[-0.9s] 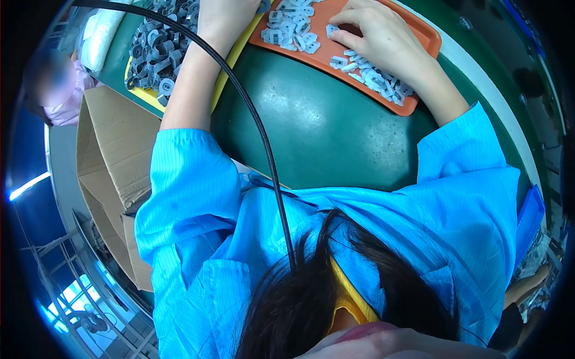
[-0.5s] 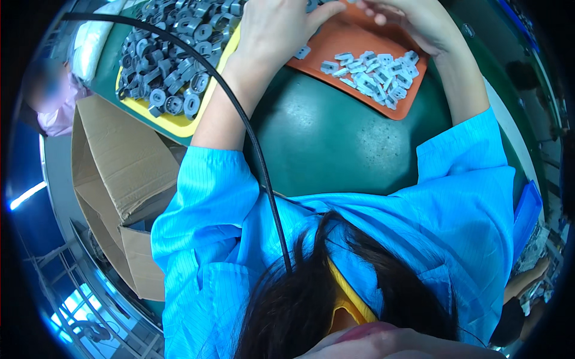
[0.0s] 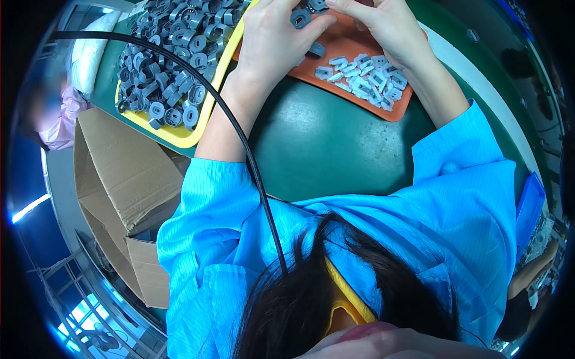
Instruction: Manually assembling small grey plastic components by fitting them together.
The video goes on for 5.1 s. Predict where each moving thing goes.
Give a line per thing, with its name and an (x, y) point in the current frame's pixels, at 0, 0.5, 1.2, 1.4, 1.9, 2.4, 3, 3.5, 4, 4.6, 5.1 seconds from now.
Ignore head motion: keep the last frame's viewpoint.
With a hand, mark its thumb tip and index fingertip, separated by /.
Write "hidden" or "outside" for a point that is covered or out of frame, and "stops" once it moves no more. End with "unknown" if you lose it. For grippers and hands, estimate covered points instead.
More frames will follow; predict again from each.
dark grey round plastic housing: (317, 4) (327, 12) hidden hidden hidden hidden hidden hidden hidden hidden hidden
dark grey round plastic housing: (301, 18) (307, 22) (314, 17) (315, 15) (319, 11) (320, 14) (310, 6) outside outside (332, 6) (332, 16)
small light grey plastic insert: hidden hidden hidden hidden hidden hidden hidden hidden (345, 7) (335, 6) (334, 17)
left hand: (324, 16)/outside (330, 24)/outside (309, 9)/outside (303, 6)/outside (320, 25)/outside (324, 25)/outside (303, 6)/outside (309, 11)/outside (328, 13)/outside (338, 18)/outside (329, 37)/(338, 6)
right hand: (324, 2)/(323, 5) (327, 7)/(319, 4) outside outside (376, 67)/(384, 64) (358, 54)/(360, 45) (390, 121)/(394, 101) (378, 14)/(376, 9) (345, 9)/(354, 14) (335, 3)/(338, 5) (333, 25)/(332, 18)

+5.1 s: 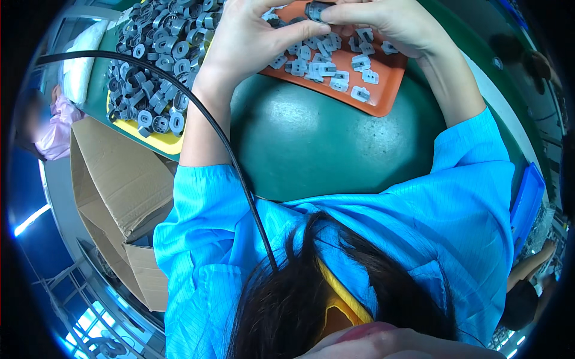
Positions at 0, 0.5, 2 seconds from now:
left hand: (314, 32)/outside (312, 3)/outside (324, 14)/outside
right hand: (318, 20)/(316, 13) outside outside

